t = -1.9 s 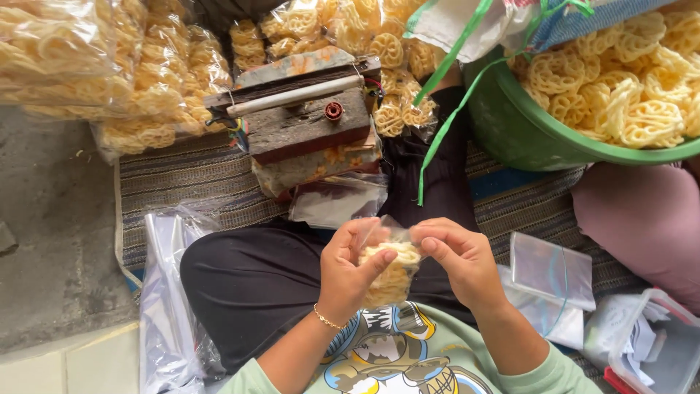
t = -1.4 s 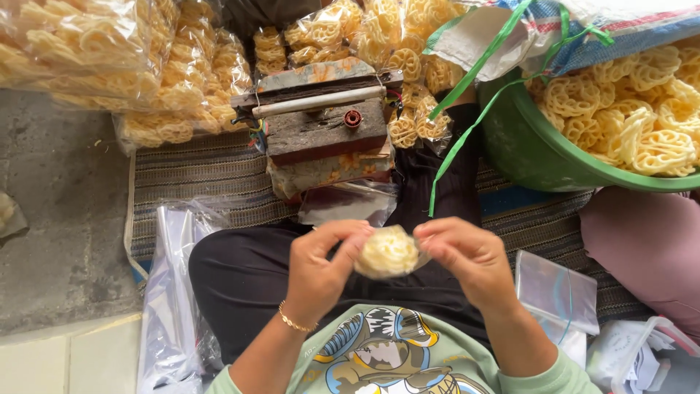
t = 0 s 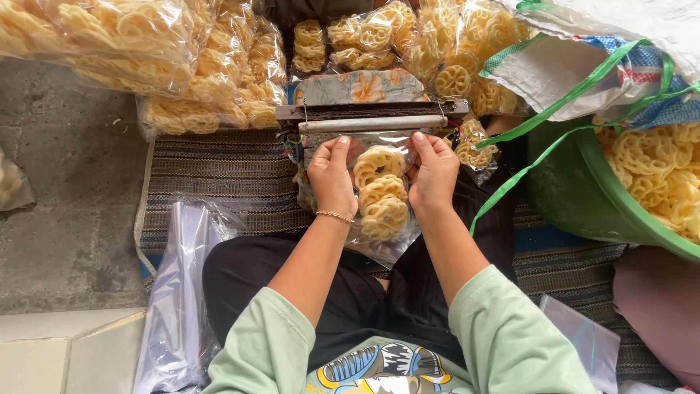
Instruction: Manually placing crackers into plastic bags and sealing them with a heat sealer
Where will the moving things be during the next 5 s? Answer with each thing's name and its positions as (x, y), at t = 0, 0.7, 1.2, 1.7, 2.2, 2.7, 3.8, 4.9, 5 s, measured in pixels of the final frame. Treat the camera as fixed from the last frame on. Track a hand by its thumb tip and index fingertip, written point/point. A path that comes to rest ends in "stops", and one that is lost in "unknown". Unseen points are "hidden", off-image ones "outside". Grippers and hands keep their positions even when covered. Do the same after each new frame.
small clear bag filled with crackers: (381, 188) (379, 188) (389, 299) (404, 378) outside (426, 357) hidden hidden hidden
small clear plastic bag: hidden hidden hidden hidden hidden hidden hidden (414, 300) (389, 286)
left hand: (343, 139)/(347, 141) (341, 138)/(344, 141) (374, 266)/(376, 260) (373, 345)/(378, 339) outside outside/(325, 317) (408, 262)/(399, 234) (404, 300)/(413, 276) (390, 280)/(390, 255)
right hand: (419, 134)/(417, 137) (418, 134)/(417, 136) (392, 258)/(392, 258) (437, 338)/(436, 338) outside/(398, 364) outside/(442, 369) (599, 306)/(604, 297) (638, 196)/(668, 185) (640, 196)/(668, 182)

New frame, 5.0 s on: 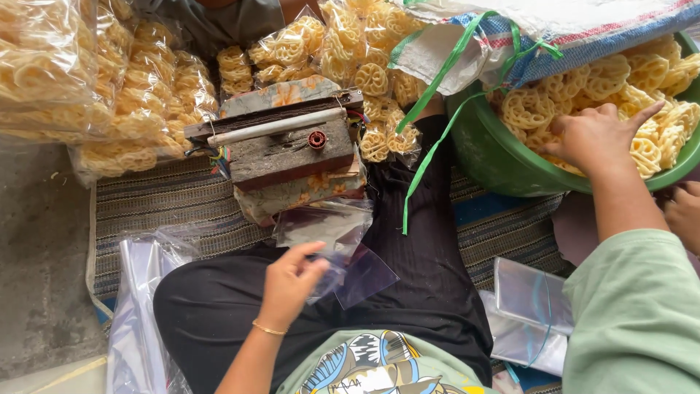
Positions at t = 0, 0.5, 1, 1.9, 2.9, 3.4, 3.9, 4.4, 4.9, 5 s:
small clear plastic bag: (325, 274) (287, 283) (277, 279) (336, 304) (334, 304) (317, 305) (322, 304) (337, 313) (342, 333) (344, 338)
pair of yellow wheel crackers: hidden hidden (638, 93) (354, 285) (347, 328) (325, 300) (322, 303) (338, 315) (342, 343) (344, 347)
left hand: (324, 268)/(321, 246) (265, 269)/(263, 258) (229, 273)/(214, 269) (328, 290)/(322, 268) (326, 316)/(332, 281) (329, 318)/(332, 284) (324, 317)/(326, 277) (329, 345)/(333, 321) (339, 341)/(346, 300) (344, 335)/(353, 303)
right hand: (541, 146)/(562, 130) (548, 150)/(566, 130) (685, 94)/(666, 84) (361, 312)/(367, 285) (373, 364)/(369, 330) (344, 309)/(339, 287) (336, 320)/(324, 303) (359, 316)/(349, 277) (351, 315)/(341, 308) (352, 316)/(347, 313)

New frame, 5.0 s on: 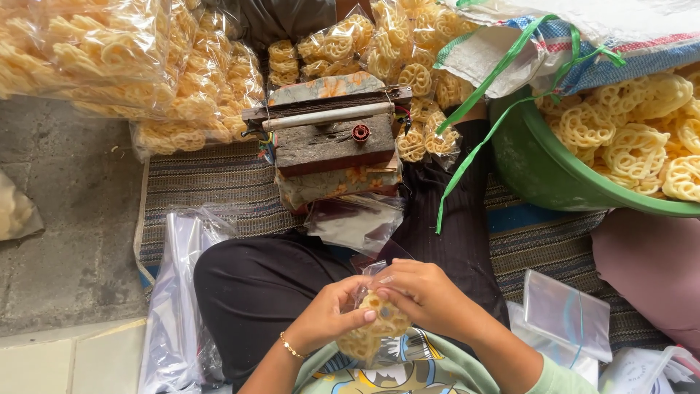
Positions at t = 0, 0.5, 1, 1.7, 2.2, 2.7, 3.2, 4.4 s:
small clear plastic bag: (372, 317) (384, 310) (384, 312) (343, 288) (345, 282) (338, 283) (382, 286) (400, 316)
pair of yellow wheel crackers: (371, 325) (380, 317) (375, 326) (349, 306) (352, 296) (346, 297) (380, 298) (389, 334)
yellow wheel cracker: hidden hidden hidden hidden hidden hidden (578, 139) (414, 296)
left hand: (372, 315)/(381, 288) (382, 328)/(391, 300) (376, 311)/(391, 299) (342, 292)/(350, 262) (343, 291)/(341, 247) (336, 296)/(324, 239) (376, 296)/(368, 239) (248, 296)/(212, 277)
right hand: (383, 295)/(378, 292) (410, 293)/(405, 290) (491, 257)/(491, 239) (628, 138)/(637, 124) (674, 137)/(677, 118) (576, 132)/(581, 125) (620, 128)/(613, 114) (424, 304)/(410, 271)

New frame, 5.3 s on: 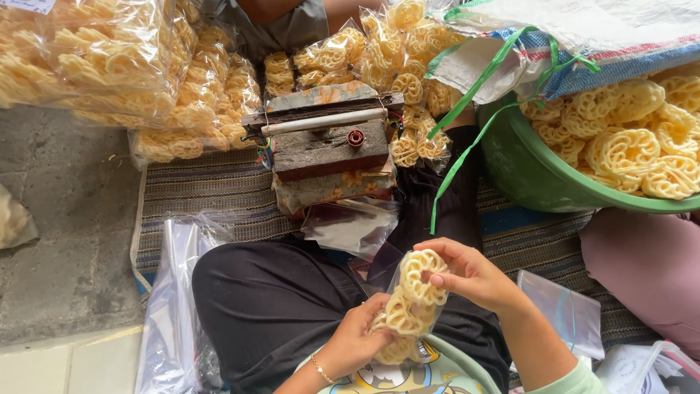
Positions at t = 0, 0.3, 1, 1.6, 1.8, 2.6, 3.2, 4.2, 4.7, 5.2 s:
small clear plastic bag: (408, 308) (408, 317) (398, 317) (389, 322) (392, 325) (380, 267) (376, 266) (342, 174) (344, 175) (344, 184)
pair of yellow wheel crackers: (400, 326) (403, 338) (391, 341) (384, 348) (385, 349) hidden hidden (345, 198) (346, 200) (345, 207)
yellow wheel cracker: (423, 277) (418, 292) (403, 299) (393, 313) (395, 318) (380, 266) (375, 265) (341, 157) (341, 156) (344, 164)
left hand: (392, 337)/(401, 313) (392, 348)/(406, 317) (401, 333)/(404, 292) (388, 316)/(401, 284) (394, 315)/(406, 290) (354, 257)/(357, 242) (343, 239)/(340, 238) (308, 139)/(309, 140) (305, 138)/(308, 142) (307, 143)/(312, 146)
right hand: (435, 283)/(417, 252) (424, 292)/(407, 271) (412, 286)/(404, 264) (413, 311)/(425, 310) (417, 308)/(427, 309) (440, 242)/(427, 237) (426, 239)/(427, 242) (369, 128)/(367, 131) (369, 128)/(369, 133) (373, 135)/(371, 135)

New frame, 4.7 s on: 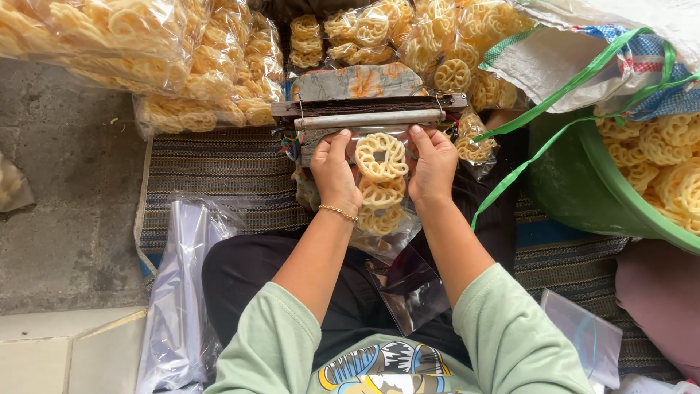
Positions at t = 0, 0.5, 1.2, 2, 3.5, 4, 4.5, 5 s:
small clear plastic bag: (381, 178) (384, 194) (418, 333) outside hidden hidden hidden hidden
small clear plastic bag: (410, 292) (410, 292) (410, 292) (410, 292) (435, 269) (417, 302) (366, 318) (362, 308)
pair of yellow wheel crackers: (381, 207) (382, 221) hidden hidden hidden hidden hidden hidden
yellow wheel cracker: (381, 156) (386, 171) (420, 328) outside hidden hidden hidden hidden
left hand: (342, 131)/(344, 136) (348, 143)/(352, 147) (386, 306)/(389, 302) outside (437, 303)/(438, 301) (393, 307)/(403, 303) (351, 305)/(367, 290) (334, 308)/(349, 302)
right hand: (417, 127)/(416, 131) (425, 139)/(422, 139) (440, 301)/(439, 302) outside/(396, 348) (531, 314)/(538, 278) (667, 154)/(678, 107) (678, 153)/(692, 140) (697, 136)/(699, 118)

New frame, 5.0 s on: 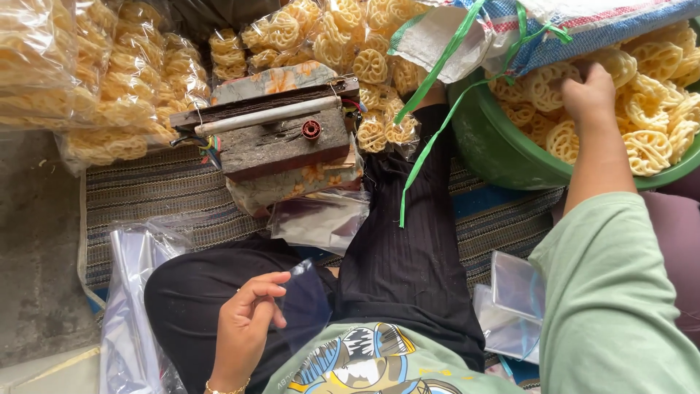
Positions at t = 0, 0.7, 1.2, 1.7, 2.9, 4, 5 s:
small clear plastic bag: (303, 301) (282, 314) (312, 280) (324, 279) (340, 292) (371, 316) (369, 276)
pair of yellow wheel crackers: hidden (524, 106) (480, 151) (338, 258) (345, 308) (360, 338) (356, 303)
left hand: (271, 305)/(282, 297) (251, 299)/(243, 295) (289, 283)/(294, 264) (327, 288)/(329, 258) (344, 302)/(347, 263) (357, 355)/(374, 304) (366, 327)/(365, 257)
right hand: (571, 85)/(571, 69) (520, 114)/(537, 93) (495, 166)/(500, 139) (348, 287)/(328, 264) (361, 313)/(340, 292) (536, 126)/(531, 117) (436, 252)/(415, 244)

